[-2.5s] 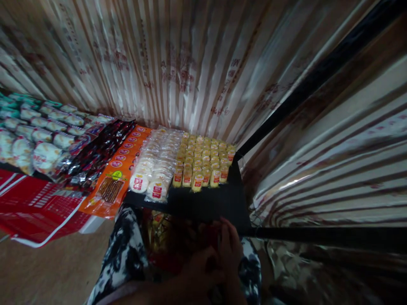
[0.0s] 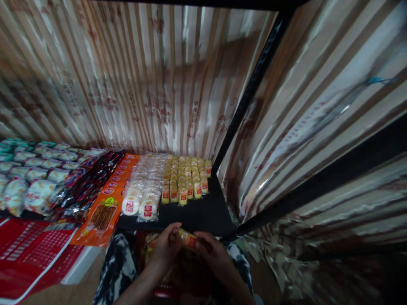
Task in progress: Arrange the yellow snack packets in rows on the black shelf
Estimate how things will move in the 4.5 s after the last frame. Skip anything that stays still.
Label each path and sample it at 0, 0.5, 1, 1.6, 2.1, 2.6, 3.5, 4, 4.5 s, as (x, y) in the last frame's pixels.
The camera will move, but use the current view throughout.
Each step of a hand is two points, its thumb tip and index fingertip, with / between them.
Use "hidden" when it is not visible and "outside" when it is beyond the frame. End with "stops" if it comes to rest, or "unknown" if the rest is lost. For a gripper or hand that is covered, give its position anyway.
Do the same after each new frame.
yellow snack packet: (187, 239) (212, 210) (218, 179) (213, 174) stops
left hand: (182, 237)/(181, 226) (205, 205)/(206, 197) (215, 188)/(213, 186) (212, 188)/(210, 185) (213, 190)/(212, 188) (211, 196)/(214, 195) (179, 254)/(184, 254) (152, 253)/(154, 246) (149, 246)/(151, 246)
right hand: (198, 242)/(194, 235) (212, 218)/(214, 209) (218, 181)/(223, 178) (212, 175)/(214, 174) (212, 178)/(213, 177) (212, 177)/(213, 176) (187, 240)/(184, 237) (161, 268)/(155, 268) (163, 264)/(161, 268)

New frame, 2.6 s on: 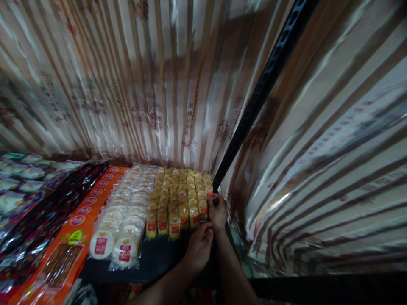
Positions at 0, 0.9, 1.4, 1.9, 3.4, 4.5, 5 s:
yellow snack packet: hidden hidden hidden hidden (207, 267) (218, 199) (213, 198)
left hand: (210, 229)/(214, 225) outside outside/(134, 295) (125, 300)/(130, 297) (199, 275)/(198, 270) (217, 214)/(215, 206) (218, 214)/(215, 207)
right hand: (211, 198)/(212, 196) outside/(171, 297) outside outside (210, 278)/(220, 254) (221, 206)/(223, 195) (214, 203)/(216, 194)

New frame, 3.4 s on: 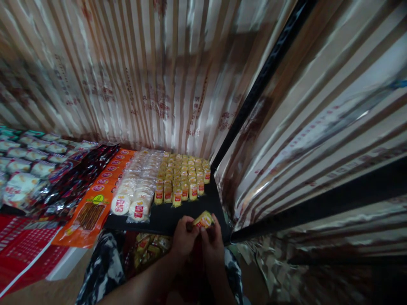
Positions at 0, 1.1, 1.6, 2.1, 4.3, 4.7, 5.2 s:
yellow snack packet: (203, 221) (214, 179) (210, 179) (208, 180) stops
yellow snack packet: hidden hidden hidden hidden hidden (173, 266) (177, 249)
left hand: (196, 227)/(196, 224) (213, 189)/(211, 185) (213, 189)/(212, 185) (213, 190)/(212, 185) (165, 272)/(169, 264) (159, 267)/(166, 258) (170, 260)/(173, 254)
right hand: (204, 226)/(213, 216) (216, 184)/(218, 176) (211, 182)/(213, 176) (210, 185)/(209, 178) (162, 274)/(156, 273) (174, 264)/(168, 265) (184, 244)/(180, 238)

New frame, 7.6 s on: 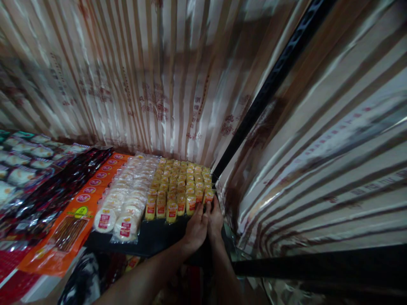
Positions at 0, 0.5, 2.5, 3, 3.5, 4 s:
yellow snack packet: hidden hidden hidden (137, 282) (134, 296) (153, 288)
left hand: (205, 215)/(203, 205) (205, 216)/(205, 204) (141, 300)/(139, 297) (139, 295)/(142, 289) (129, 301)/(132, 299) (147, 280)/(149, 288)

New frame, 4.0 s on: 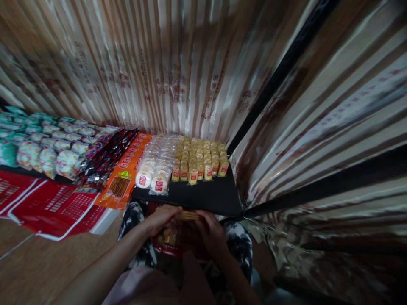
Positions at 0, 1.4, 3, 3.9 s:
yellow snack packet: (188, 216) (217, 163) hidden (228, 151)
left hand: (184, 209)/(184, 216) (216, 155)/(215, 154) unknown
right hand: (198, 221)/(196, 214) (229, 159)/(232, 157) (225, 162)/(230, 159) (231, 169)/(235, 163)

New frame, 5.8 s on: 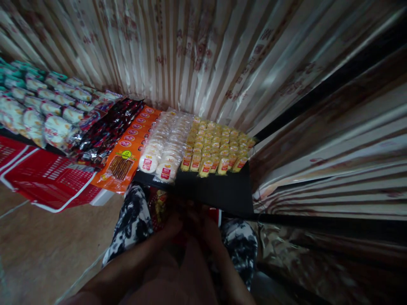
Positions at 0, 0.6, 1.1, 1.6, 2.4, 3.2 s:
yellow snack packet: hidden (202, 221) (219, 205) (244, 193) (269, 139) (261, 146)
left hand: (182, 221)/(187, 219) (196, 224)/(198, 216) (215, 215)/(211, 211) (230, 199)/(233, 191) (265, 141)/(268, 133) (259, 148)/(260, 144)
right hand: (197, 219)/(199, 217) (210, 222)/(208, 211) (220, 211)/(224, 203) (244, 198)/(246, 190) (253, 169)/(254, 164) (244, 168)/(247, 163)

